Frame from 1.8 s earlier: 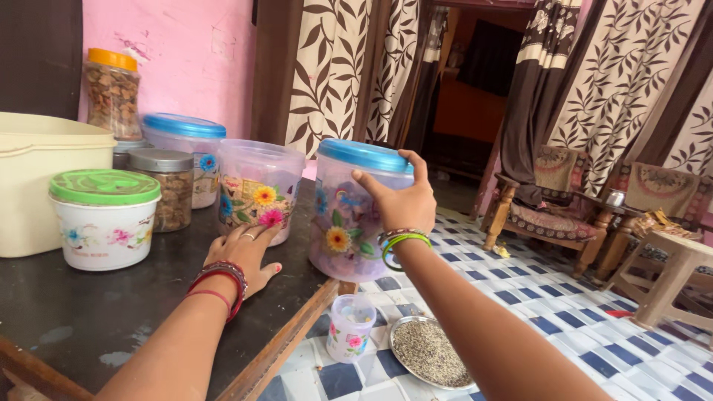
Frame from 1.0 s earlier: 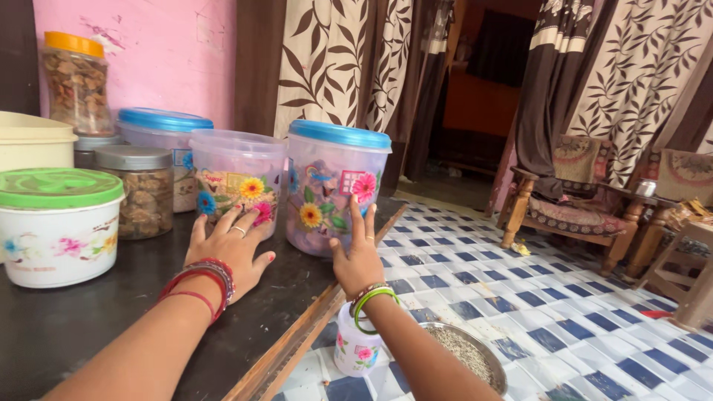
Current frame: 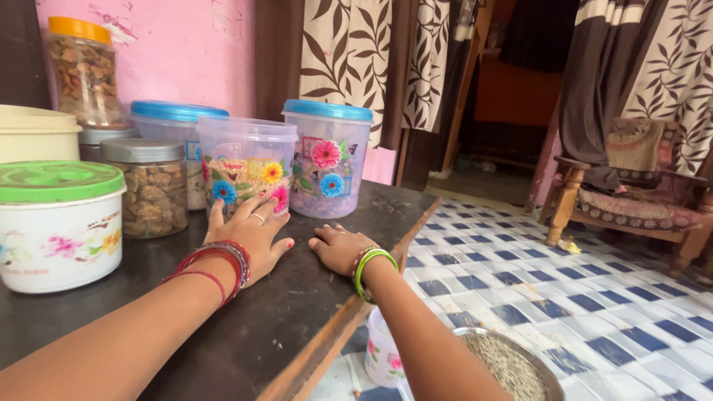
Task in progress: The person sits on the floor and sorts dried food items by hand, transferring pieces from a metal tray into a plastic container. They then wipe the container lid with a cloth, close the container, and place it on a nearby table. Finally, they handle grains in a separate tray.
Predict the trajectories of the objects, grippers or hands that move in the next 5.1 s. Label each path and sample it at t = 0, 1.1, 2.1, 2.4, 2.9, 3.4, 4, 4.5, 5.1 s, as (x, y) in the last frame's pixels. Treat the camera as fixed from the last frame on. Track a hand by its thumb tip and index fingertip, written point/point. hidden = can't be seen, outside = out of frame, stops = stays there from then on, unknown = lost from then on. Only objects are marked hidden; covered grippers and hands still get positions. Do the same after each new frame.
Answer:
left hand: (289, 241)/(285, 215) outside unknown
right hand: (311, 241)/(317, 230) outside unknown

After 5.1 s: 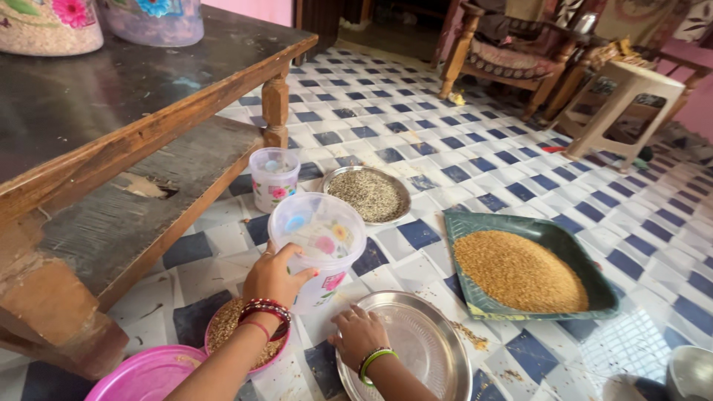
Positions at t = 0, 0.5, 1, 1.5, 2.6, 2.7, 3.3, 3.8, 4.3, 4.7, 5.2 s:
empty clear container with pink, yellow and blue flowers: (315, 247) (309, 239) (298, 224) (309, 208) (323, 269) (331, 286) (339, 306) (361, 308) (361, 308) hidden hidden
large empty steel plate: (407, 351) (450, 349) (478, 351) (478, 351) (478, 351) (478, 351) outside (614, 354) outside outside outside
steel plate of black and white lentils: (365, 195) (365, 195) (365, 195) (375, 197) (404, 274) (414, 288) (418, 300) stops
left hand: (315, 274)/(300, 256) (313, 261)/(295, 246) (320, 247)/(296, 244) (327, 226)/(308, 224) (351, 308)/(326, 300) (362, 330)/(336, 322) (395, 364)/(381, 325) (629, 395)/(618, 342) outside outside outside
right hand: (331, 340)/(335, 322) (380, 343)/(381, 332) (385, 294)/(393, 269) (373, 266)/(376, 217) (416, 367)/(410, 321) (435, 365)/(423, 335) outside outside outside outside outside

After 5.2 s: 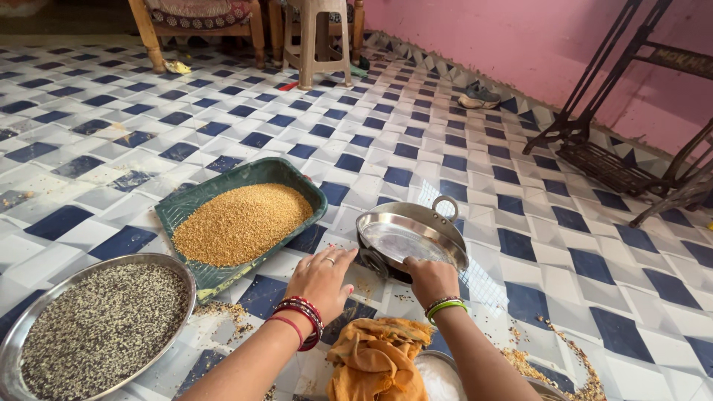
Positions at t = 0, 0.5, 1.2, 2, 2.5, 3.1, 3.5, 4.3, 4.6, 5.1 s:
wicker basket with small steel plate: outside outside outside outside (529, 239) (458, 236) (449, 236) (416, 233) (419, 232) (423, 237)
orange cloth: (377, 359) (377, 359) (377, 359) (377, 359) (377, 359) (377, 359) (377, 359) (377, 359) (377, 359) (365, 398)
left hand: (350, 286)/(352, 249) (352, 288)/(354, 251) outside/(513, 372) (480, 385)/(488, 343) (410, 295)/(413, 253) (376, 272)/(381, 237) (365, 270)/(369, 236) (353, 280)/(356, 247) (335, 293)/(339, 257) (308, 364)/(311, 318)
right hand: (419, 271)/(409, 265) (401, 276)/(405, 258) outside outside (555, 283)/(556, 286) (457, 237)/(463, 246) (447, 234)/(453, 247) (431, 246)/(440, 266) (435, 247)/(467, 281) (337, 380)/(357, 310)

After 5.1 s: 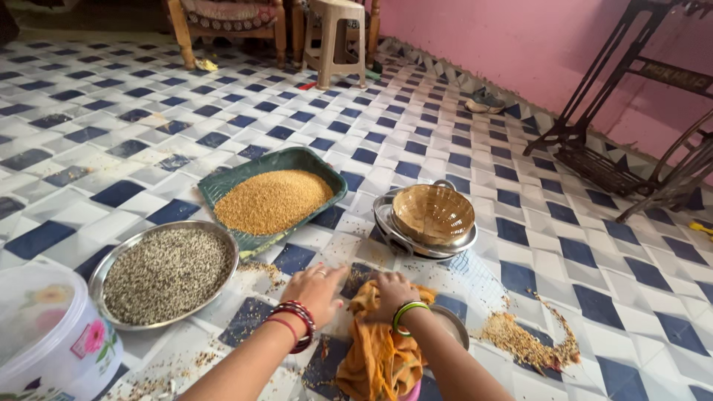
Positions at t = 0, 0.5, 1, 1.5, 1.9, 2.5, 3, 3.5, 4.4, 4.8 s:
empty clear container with pink, yellow and blue flowers: (50, 334) (50, 334) (50, 334) (50, 334) (44, 351) (167, 302) (270, 305) (283, 319) (299, 307) (299, 302)
orange cloth: (382, 343) (380, 332) (319, 261) outside outside (124, 319) (247, 324) (269, 311) (291, 308) (296, 308)
left hand: (341, 302)/(343, 268) (334, 302)/(336, 269) (231, 294)/(228, 250) outside outside (69, 332)/(40, 296) (217, 296)/(229, 267) (259, 285)/(271, 267) (305, 262)/(320, 250) (280, 263)/(293, 247)
right hand: (361, 323)/(377, 271) (389, 335)/(378, 296) (346, 263)/(334, 232) (48, 252)/(20, 215) outside (165, 372)/(176, 365) (259, 354)/(258, 335) (242, 342)/(267, 289) (271, 321)/(273, 317) (290, 334)/(287, 315)

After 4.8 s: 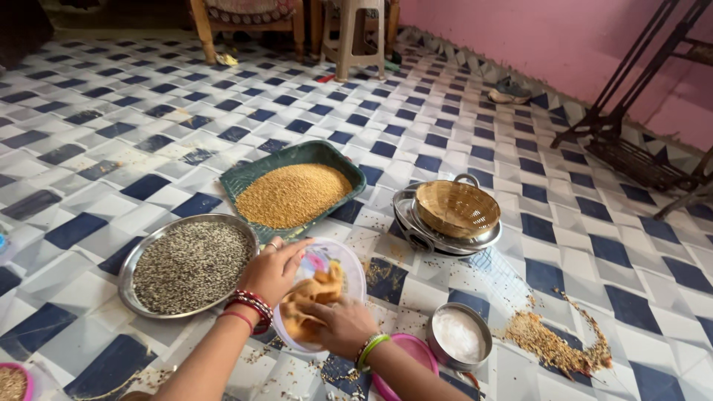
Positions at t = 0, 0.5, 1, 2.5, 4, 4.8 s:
empty clear container with pink, yellow and blue flowers: (316, 294) (297, 283) (299, 290) (304, 305) (284, 272) (238, 266)
orange cloth: (313, 301) (291, 302) (301, 306) (300, 303) (286, 254) (292, 257)
left hand: (299, 256)/(311, 240) (270, 268)/(276, 233) (289, 272)/(305, 247) (298, 264)/(308, 249) (244, 243)/(242, 255) (206, 215)/(184, 241)
right hand: (308, 326)/(305, 307) (270, 337)/(275, 306) (289, 349)/(277, 323) (279, 336)/(285, 321) (271, 269)/(280, 246) (294, 230)/(303, 227)

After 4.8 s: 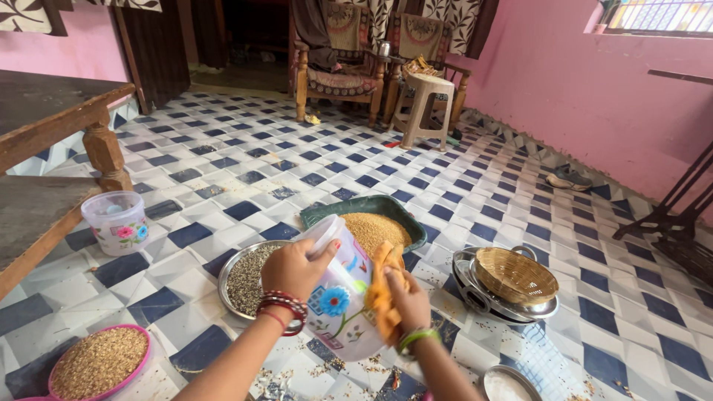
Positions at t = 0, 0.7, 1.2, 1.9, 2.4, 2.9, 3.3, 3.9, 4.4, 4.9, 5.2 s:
empty clear container with pink, yellow and blue flowers: (338, 292) (345, 320) (339, 301) (342, 317) (346, 318) (327, 301) (344, 329) (409, 318) (415, 313) (410, 289) (410, 289)
orange cloth: (385, 292) (381, 276) (394, 306) (378, 263) (378, 275) (366, 313) (398, 339) (531, 379) stops
left hand: (339, 245)/(315, 262) (359, 258)/(331, 261) (344, 245)/(324, 247) (357, 248)/(334, 250) (355, 250)/(326, 263) (342, 235)/(320, 244) (379, 296)/(366, 279) (412, 319)/(416, 309) (399, 339)/(410, 318) (306, 318)/(305, 296) (275, 317)/(274, 292)
right hand: (387, 271)/(389, 271) (384, 239)/(373, 246) (388, 285)/(383, 285) (384, 227)/(368, 232) (381, 240)/(367, 244) (373, 300)/(384, 288) (407, 317)/(411, 311) (475, 324)/(481, 301) (425, 335)/(422, 327) (359, 303)/(358, 286) (296, 320)/(297, 304)

